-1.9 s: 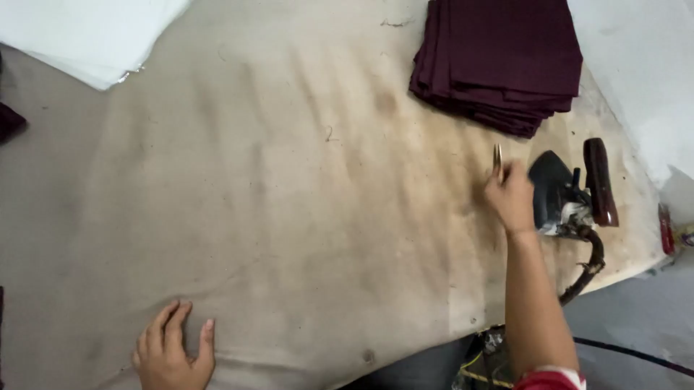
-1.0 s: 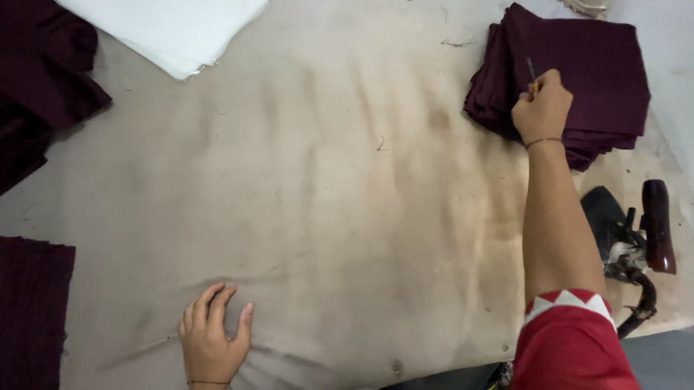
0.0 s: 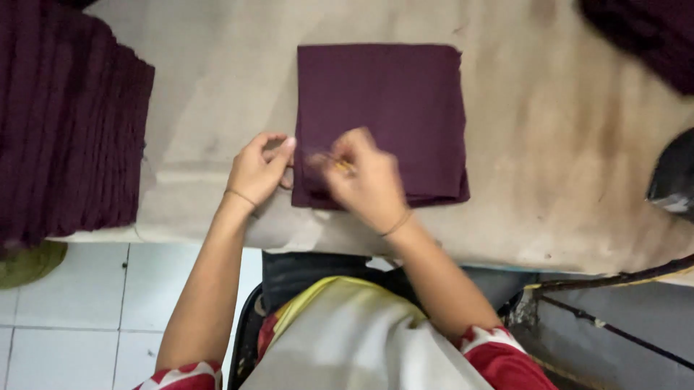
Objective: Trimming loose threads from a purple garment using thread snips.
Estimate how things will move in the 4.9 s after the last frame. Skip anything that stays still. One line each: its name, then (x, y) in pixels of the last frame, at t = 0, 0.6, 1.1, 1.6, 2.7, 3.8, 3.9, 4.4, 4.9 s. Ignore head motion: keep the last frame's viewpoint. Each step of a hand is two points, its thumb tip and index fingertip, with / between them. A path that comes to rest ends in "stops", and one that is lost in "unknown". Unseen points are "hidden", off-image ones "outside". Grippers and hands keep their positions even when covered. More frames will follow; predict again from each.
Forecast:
yellow-handled thread snips: (336, 165) (469, 185) (506, 92) (528, 49) (315, 175) (525, 151) (429, 158) (444, 158) (538, 78)
purple garment: (382, 121) (385, 122) (382, 122) (380, 115) (384, 135) (452, 137) (453, 135) (461, 133) (455, 121)
left hand: (292, 141)/(288, 142) (314, 156)/(296, 157) (318, 89)/(310, 106) unknown
right hand: (319, 160)/(337, 159) (439, 179)/(459, 196) (477, 107)/(495, 120) (514, 31)/(525, 44) (310, 182)/(329, 175) (508, 136)/(497, 159) (420, 148)/(401, 146) (431, 155)/(413, 146) (558, 57)/(520, 71)

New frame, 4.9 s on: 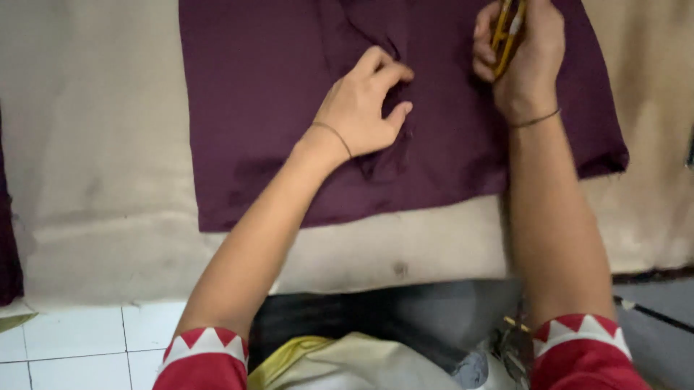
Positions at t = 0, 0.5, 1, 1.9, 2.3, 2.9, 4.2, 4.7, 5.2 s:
yellow-handled thread snips: (509, 27) (456, 71) (432, 98) (457, 61) (439, 79) (447, 170) (467, 70) (464, 62) (469, 58)
purple garment: (401, 108) (398, 97) (386, 112) (390, 108) (390, 108) (390, 108) (393, 109) (363, 100) (308, 109)
left hand: (408, 109)/(412, 82) (388, 83)/(386, 90) (393, 76)/(392, 84) (431, 219)/(419, 217) (383, 114)/(360, 122) (362, 107)/(351, 108) (366, 132)/(375, 127) unknown
right hand: outside/(483, 19) (442, 71)/(448, 67) (413, 104)/(431, 97) (457, 56)/(458, 59) (402, 109)/(412, 81) (419, 188)/(440, 186) (433, 74)/(421, 91) (432, 71)/(424, 89) (437, 71)/(427, 88)

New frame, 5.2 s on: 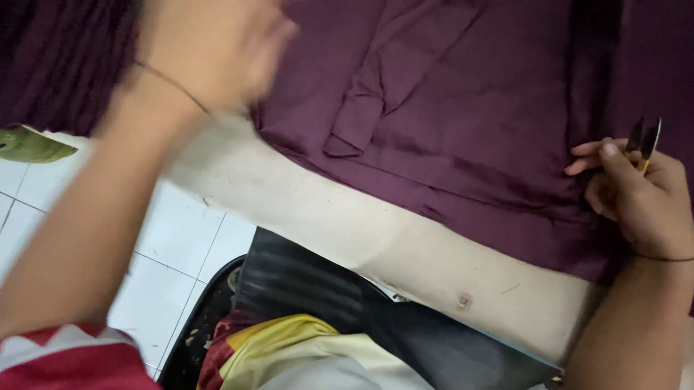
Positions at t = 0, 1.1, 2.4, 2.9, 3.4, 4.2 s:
yellow-handled thread snips: (645, 146) (516, 85) (400, 119) (409, 110) (682, 142) (616, 145)
purple garment: (466, 114) (426, 120) (404, 150) (408, 145) (461, 135) (523, 181)
left hand: (329, 64)/(324, 70) (360, 138)/(369, 123) (365, 95)/(362, 96) (358, 85)/(358, 86) (214, 236)/(175, 261) (534, 167)/(534, 166)
right hand: (604, 142)/(577, 151) (518, 65)/(500, 50) (377, 121)/(396, 114) (395, 111)/(407, 108) (651, 102)/(651, 130) (631, 125)/(591, 124)

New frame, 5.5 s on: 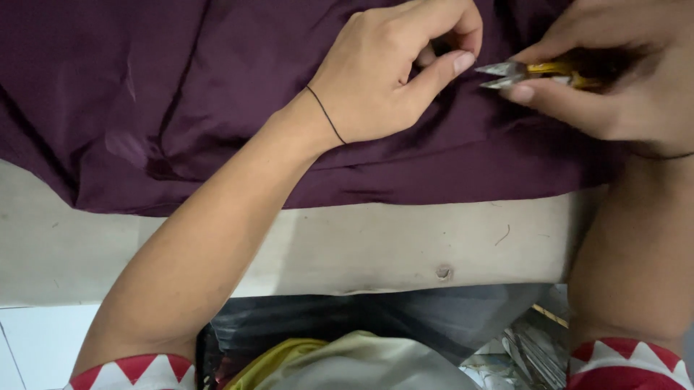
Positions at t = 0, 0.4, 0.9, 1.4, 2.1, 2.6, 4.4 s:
yellow-handled thread snips: (529, 74) (521, 74) (515, 77) (517, 76) (516, 77) (517, 81) hidden
purple garment: (412, 135) (410, 136) (409, 138) (407, 138) (407, 139) (408, 141) (362, 61)
left hand: (463, 57)/(462, 54) (462, 55)/(459, 61) (463, 58)/(458, 62) (462, 59)/(455, 66) (467, 54)/(458, 66) (463, 63)/(458, 69) (111, 290)/(127, 247)
right hand: (500, 83)/(515, 63) (494, 82)/(511, 69) (483, 86)/(508, 74) (487, 83)/(510, 77) (484, 80)/(510, 79) (487, 92)/(505, 80) (569, 53)/(594, 6)

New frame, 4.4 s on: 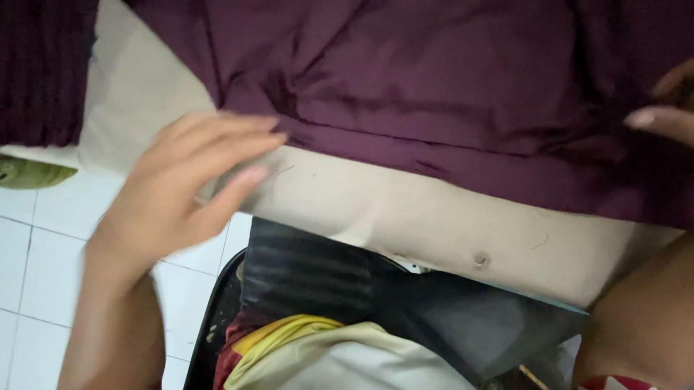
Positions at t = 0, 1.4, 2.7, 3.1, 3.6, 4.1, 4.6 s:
yellow-handled thread snips: hidden outside (616, 69) (607, 71) (627, 51) hidden hidden
purple garment: (445, 92) (483, 48) (493, 91) (490, 93) (510, 80) (510, 80) (490, 80)
left hand: (258, 166)/(278, 141) (415, 30)/(425, 16) (570, 27)/(571, 29) (580, 27)/(578, 30) (586, 11)/(582, 22) (184, 218)/(153, 257) (576, 137)/(604, 117)
right hand: (628, 124)/(656, 92) outside (586, 63)/(609, 71) (571, 64)/(601, 68) (629, 44)/(627, 60) outside/(674, 42) outside

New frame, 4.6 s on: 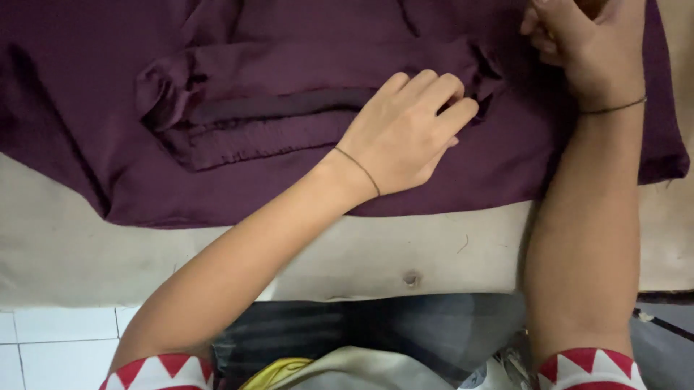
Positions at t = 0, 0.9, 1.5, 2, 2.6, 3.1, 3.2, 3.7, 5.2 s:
yellow-handled thread snips: hidden (513, 120) (499, 121) (573, 55) (569, 65) (552, 63) (557, 53) (253, 25) (242, 73)
purple garment: (352, 108) (347, 119) (343, 120) (332, 118) (326, 122) (268, 120) (268, 112) (210, 110) (238, 120)
left hand: (451, 137)/(462, 116) (460, 99)/(454, 106) (462, 98)/(456, 105) (436, 137)/(447, 143) (127, 275)/(121, 252) (201, 90)/(184, 67) (217, 89)/(202, 68) (166, 54)/(162, 57) (151, 40)/(151, 35)
right hand: outside/(537, 27) (491, 136)/(510, 115) (477, 132)/(497, 118) (572, 68)/(581, 60) (522, 85)/(528, 62) (517, 69)/(530, 45) (525, 51)/(536, 34) outside (236, 65)/(247, 70)

